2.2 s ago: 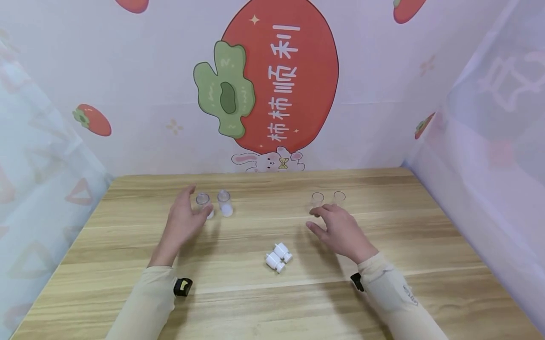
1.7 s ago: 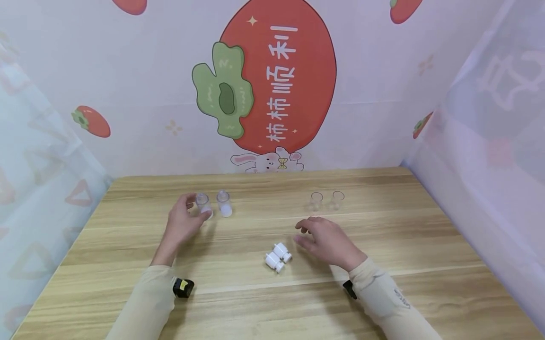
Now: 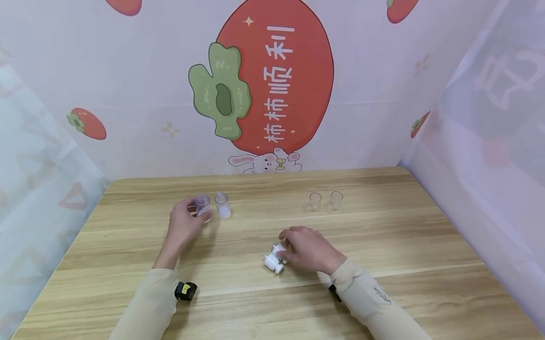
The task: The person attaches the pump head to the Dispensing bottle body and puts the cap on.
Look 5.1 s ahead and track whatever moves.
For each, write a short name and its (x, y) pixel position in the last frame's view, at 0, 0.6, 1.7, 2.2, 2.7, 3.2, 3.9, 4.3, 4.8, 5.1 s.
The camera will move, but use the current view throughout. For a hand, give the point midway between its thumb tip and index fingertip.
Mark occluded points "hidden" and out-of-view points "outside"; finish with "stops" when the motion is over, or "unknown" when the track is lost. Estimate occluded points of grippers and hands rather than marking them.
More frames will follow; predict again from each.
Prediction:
clear dispensing bottle body: (203, 207) (210, 205) (240, 220) (247, 223) (254, 227) (258, 227) (260, 229) stops
white pump head: (279, 251) (284, 249) (291, 235) (292, 227) (291, 223) (290, 221) (288, 218) (286, 219) stops
left hand: (201, 207) (209, 205) (239, 221) (248, 225) (251, 230) (255, 230) (257, 232) stops
right hand: (275, 248) (276, 250) (282, 236) (283, 229) (282, 226) (282, 224) (280, 222) (278, 223) stops

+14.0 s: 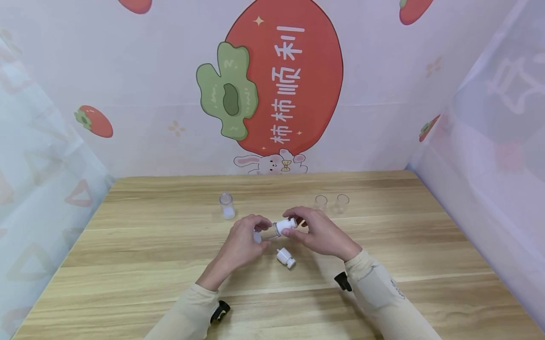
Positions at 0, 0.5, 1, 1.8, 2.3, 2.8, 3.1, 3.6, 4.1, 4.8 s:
right hand: (279, 227) (279, 229) (280, 227) (281, 228) (282, 228) (284, 229) (284, 229) (281, 228) (297, 222) (328, 207)

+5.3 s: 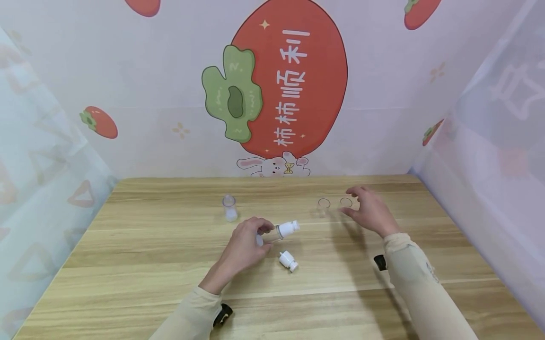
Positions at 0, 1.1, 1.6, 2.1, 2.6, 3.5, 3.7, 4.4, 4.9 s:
clear plastic cap: (345, 206) (345, 206) (345, 206) (347, 208) (346, 207) (334, 207) (330, 208) (318, 215) (311, 219)
right hand: (342, 202) (338, 204) (337, 206) (341, 206) (342, 205) (330, 206) (327, 208) (313, 217) (310, 221)

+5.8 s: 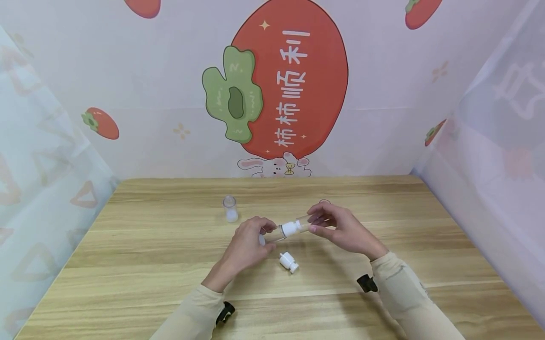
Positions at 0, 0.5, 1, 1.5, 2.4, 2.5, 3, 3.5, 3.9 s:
clear plastic cap: (306, 222) (302, 225) (299, 226) (299, 228) stops
right hand: (304, 225) (300, 227) (297, 228) (295, 231) stops

